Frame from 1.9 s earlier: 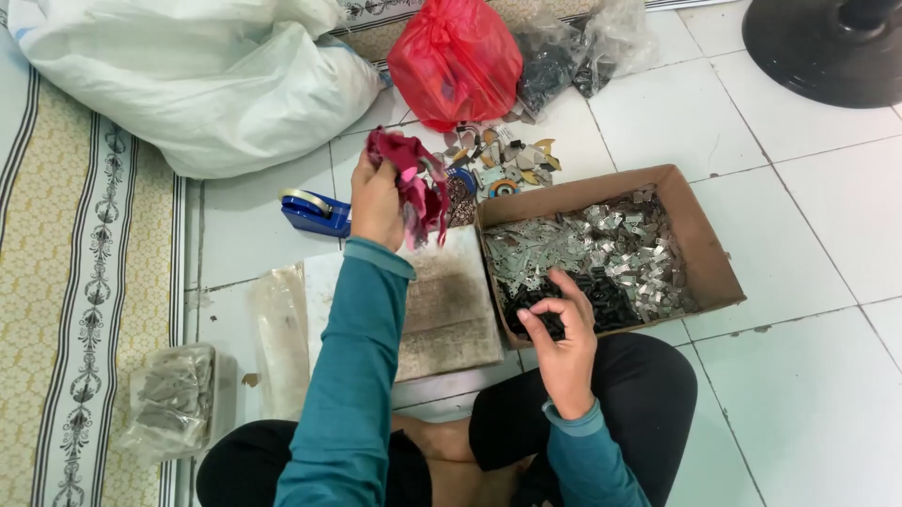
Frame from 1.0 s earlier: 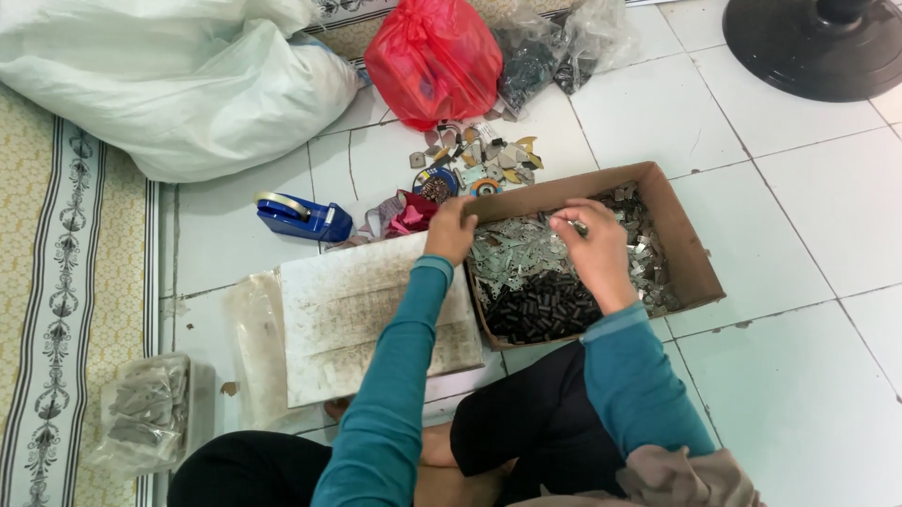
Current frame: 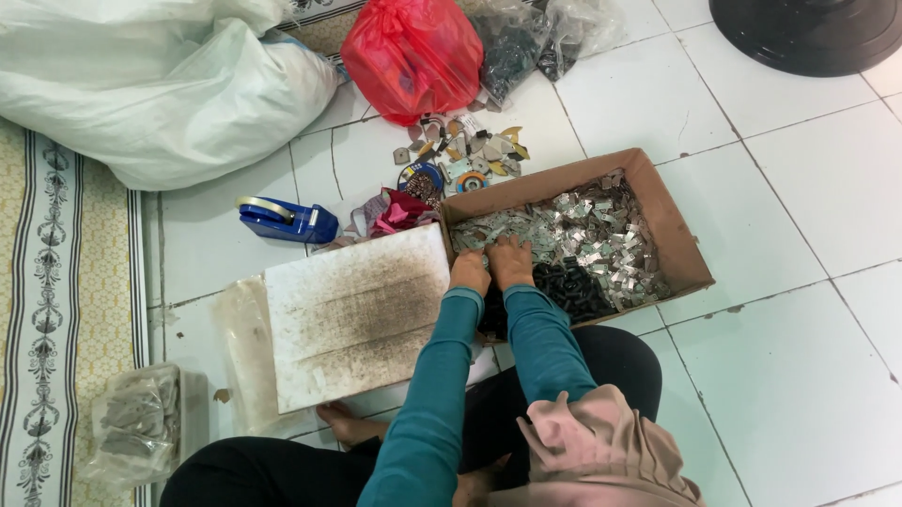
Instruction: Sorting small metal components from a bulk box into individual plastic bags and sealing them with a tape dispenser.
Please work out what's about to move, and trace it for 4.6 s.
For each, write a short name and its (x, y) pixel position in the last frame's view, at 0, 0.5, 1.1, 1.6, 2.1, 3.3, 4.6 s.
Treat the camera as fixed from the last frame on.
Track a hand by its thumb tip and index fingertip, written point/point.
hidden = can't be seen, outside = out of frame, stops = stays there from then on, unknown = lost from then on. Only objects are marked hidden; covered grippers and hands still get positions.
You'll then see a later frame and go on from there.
flat metal blade piece: hidden hidden (482, 241) (388, 286) hidden (359, 304) (359, 304)
flat metal blade piece: hidden hidden hidden hidden hidden (498, 227) (369, 300)
left hand: (478, 263)/(481, 252) (469, 259)/(471, 234) (473, 250)/(471, 236) (380, 271)/(382, 275) (395, 272)/(397, 262) (476, 251)/(473, 241) (379, 321)/(372, 312)
right hand: (499, 260)/(489, 252) (497, 250)/(492, 251) (494, 244)/(491, 240) (421, 264)/(414, 251) (485, 235)/(483, 228) (496, 238)/(499, 235) (375, 295)/(369, 276)

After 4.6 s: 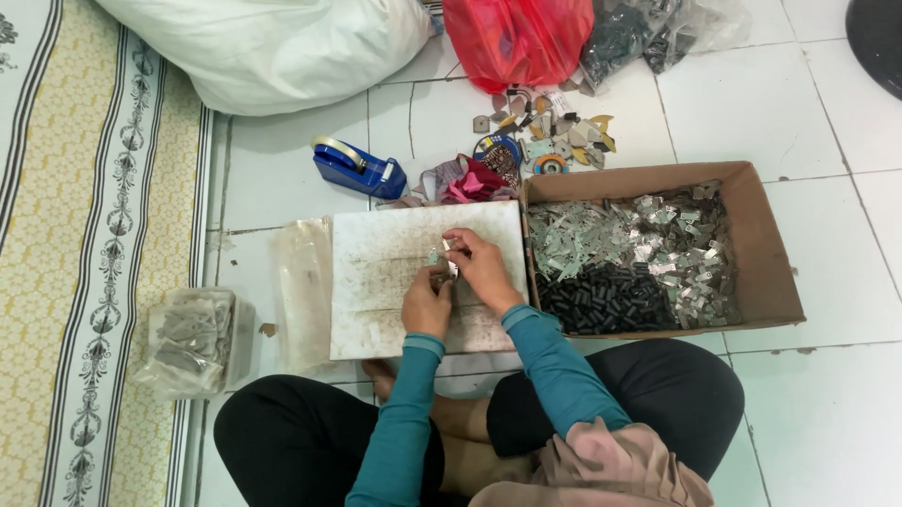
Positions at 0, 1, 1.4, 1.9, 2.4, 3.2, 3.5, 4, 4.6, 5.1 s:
flat metal blade piece: hidden hidden hidden hidden (555, 205) (457, 264) (456, 253) (458, 262) stops
left hand: (448, 282)/(441, 272) (546, 259)/(548, 261) (546, 247)/(544, 233) (542, 244)/(530, 214) (548, 225)/(545, 218) (456, 271)/(456, 282) (458, 267)/(451, 276) (565, 229)/(570, 217) (547, 244)/(544, 230) (548, 213)/(549, 187)
right hand: (446, 256)/(444, 236) (539, 221)/(543, 214) (531, 233)/(536, 228) (536, 230)/(542, 229) (557, 210)/(555, 210) (457, 259)/(459, 253) (462, 257)/(466, 252) (577, 195)/(577, 190) (547, 234)/(542, 223) (556, 202)/(556, 199)

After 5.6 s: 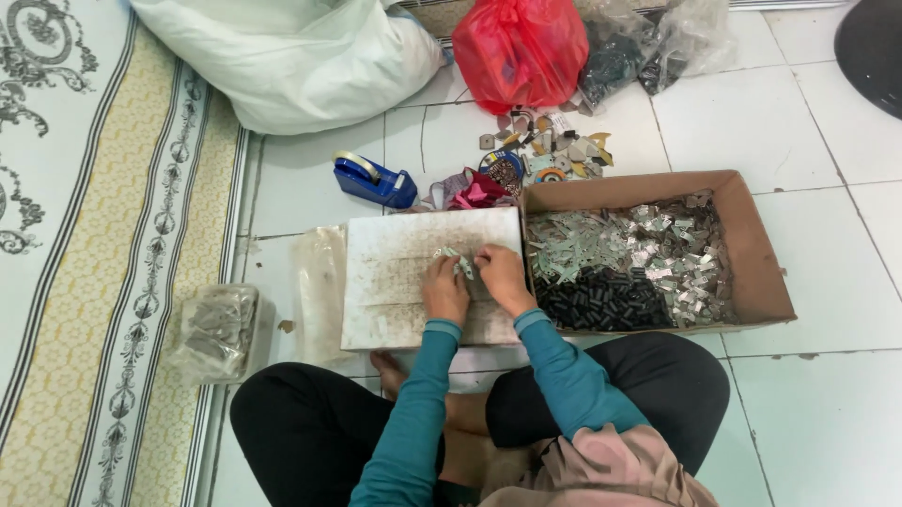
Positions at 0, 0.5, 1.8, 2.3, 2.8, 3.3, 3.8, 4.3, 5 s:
flat metal blade piece: hidden hidden hidden (483, 251) (481, 264) (480, 277) stops
flat metal blade piece: hidden hidden hidden hidden hidden hidden hidden (568, 224) (559, 250)
left hand: (460, 273)/(459, 258) (473, 292)/(464, 266) (553, 229)/(558, 217) (477, 262)/(475, 255) (488, 273)/(491, 267) (553, 272)/(544, 247) (554, 246)/(551, 221) (553, 238)/(548, 221) (547, 240)/(548, 241)
right hand: (474, 259)/(476, 255) (477, 259)/(478, 255) (556, 217)/(556, 215) (488, 241)/(488, 235) (524, 222)/(529, 219) (566, 256)/(554, 241) (575, 226)/(582, 229) (570, 228)/(572, 230) (567, 227)/(572, 215)

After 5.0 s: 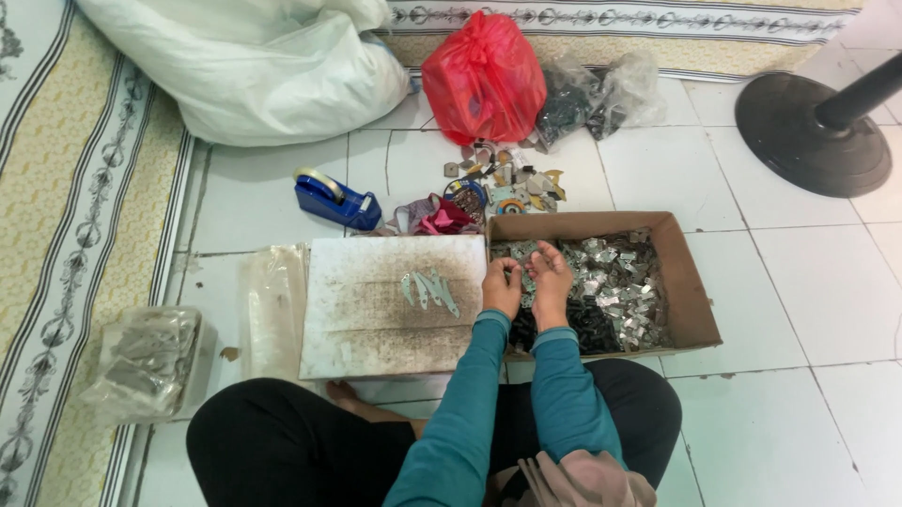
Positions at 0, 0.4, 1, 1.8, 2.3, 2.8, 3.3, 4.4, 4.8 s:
flat metal blade piece: (526, 276) (415, 309) stops
flat metal blade piece: hidden hidden hidden hidden hidden (479, 281) (417, 315) (428, 319) (428, 319)
left hand: (514, 266)/(515, 266) (416, 323)/(410, 327) (430, 313)/(425, 303) (519, 291)/(521, 268) (507, 294)/(503, 267) (472, 285)/(472, 278) (420, 328)/(414, 325) (509, 292)/(505, 287) (507, 277)/(500, 264)
right hand: (535, 254)/(539, 243) (418, 302)/(412, 286) (453, 272)/(451, 260) (507, 296)/(512, 284) (521, 291)/(524, 285) (478, 278)/(482, 269) (425, 313)/(425, 305) (517, 274)/(519, 266) (509, 265)/(514, 250)

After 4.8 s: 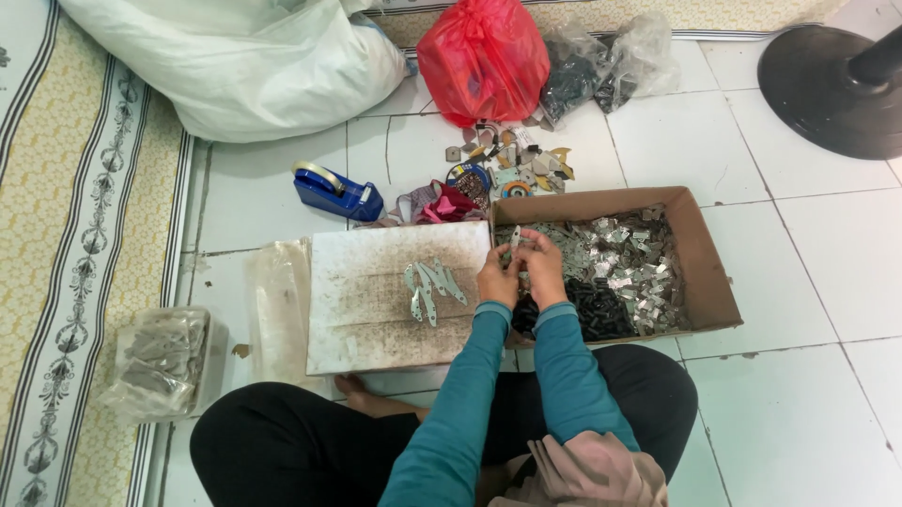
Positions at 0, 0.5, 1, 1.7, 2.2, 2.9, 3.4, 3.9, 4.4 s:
flat metal blade piece: (514, 242) (435, 291) (439, 292) (439, 306) stops
flat metal blade piece: hidden hidden hidden hidden hidden (522, 263) (441, 302) stops
left hand: (511, 262)/(504, 249) (437, 311)/(430, 303) (437, 313)/(431, 302) (516, 288)/(513, 273) (514, 276)/(514, 269) (516, 268)/(518, 261) (441, 307)/(437, 304) (480, 280)/(483, 275) (521, 291)/(518, 285)
right hand: (513, 249)/(519, 234) (437, 300)/(438, 284) (437, 303)/(438, 278) (529, 273)/(535, 267) (531, 275)/(529, 269) (527, 256)/(530, 246) (437, 292)/(437, 274) (485, 244)/(486, 235) (531, 266)/(532, 259)

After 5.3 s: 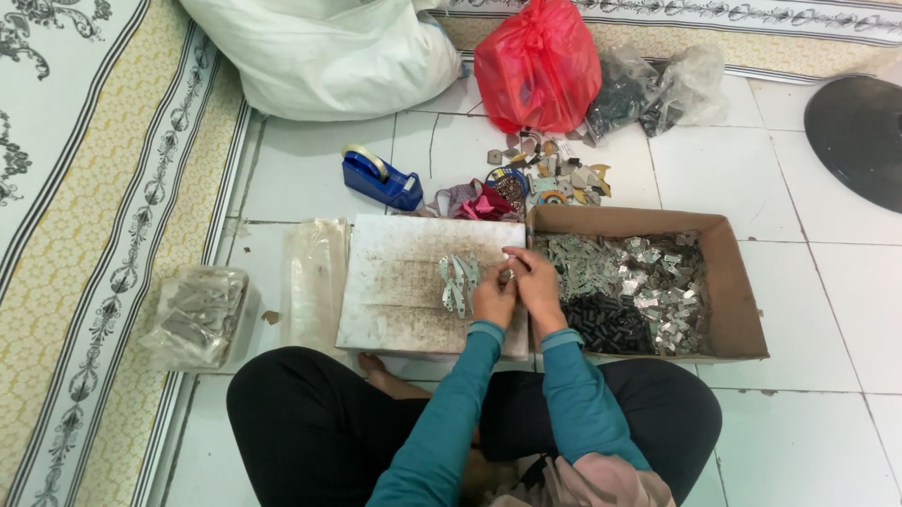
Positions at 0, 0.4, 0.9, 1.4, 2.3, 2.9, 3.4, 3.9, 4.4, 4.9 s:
flat metal blade piece: (507, 273) (470, 299) hidden hidden hidden hidden hidden hidden hidden hidden
left hand: (514, 278)/(509, 264) (455, 309)/(460, 298) (463, 320)/(466, 307) (453, 348)/(440, 315) (435, 349)/(429, 324) (440, 394)/(433, 380) (474, 391)/(474, 388) (412, 275)/(415, 267) (305, 293)/(271, 297) (293, 279)/(287, 283)
right hand: (509, 262)/(503, 248) (484, 292)/(477, 278) (474, 298)/(477, 290) (459, 327)/(465, 312) (446, 365)/(460, 327) (468, 391)/(479, 398) (466, 402)/(468, 393) (460, 271)/(462, 261) (452, 270)/(463, 256) (445, 271)/(459, 257)

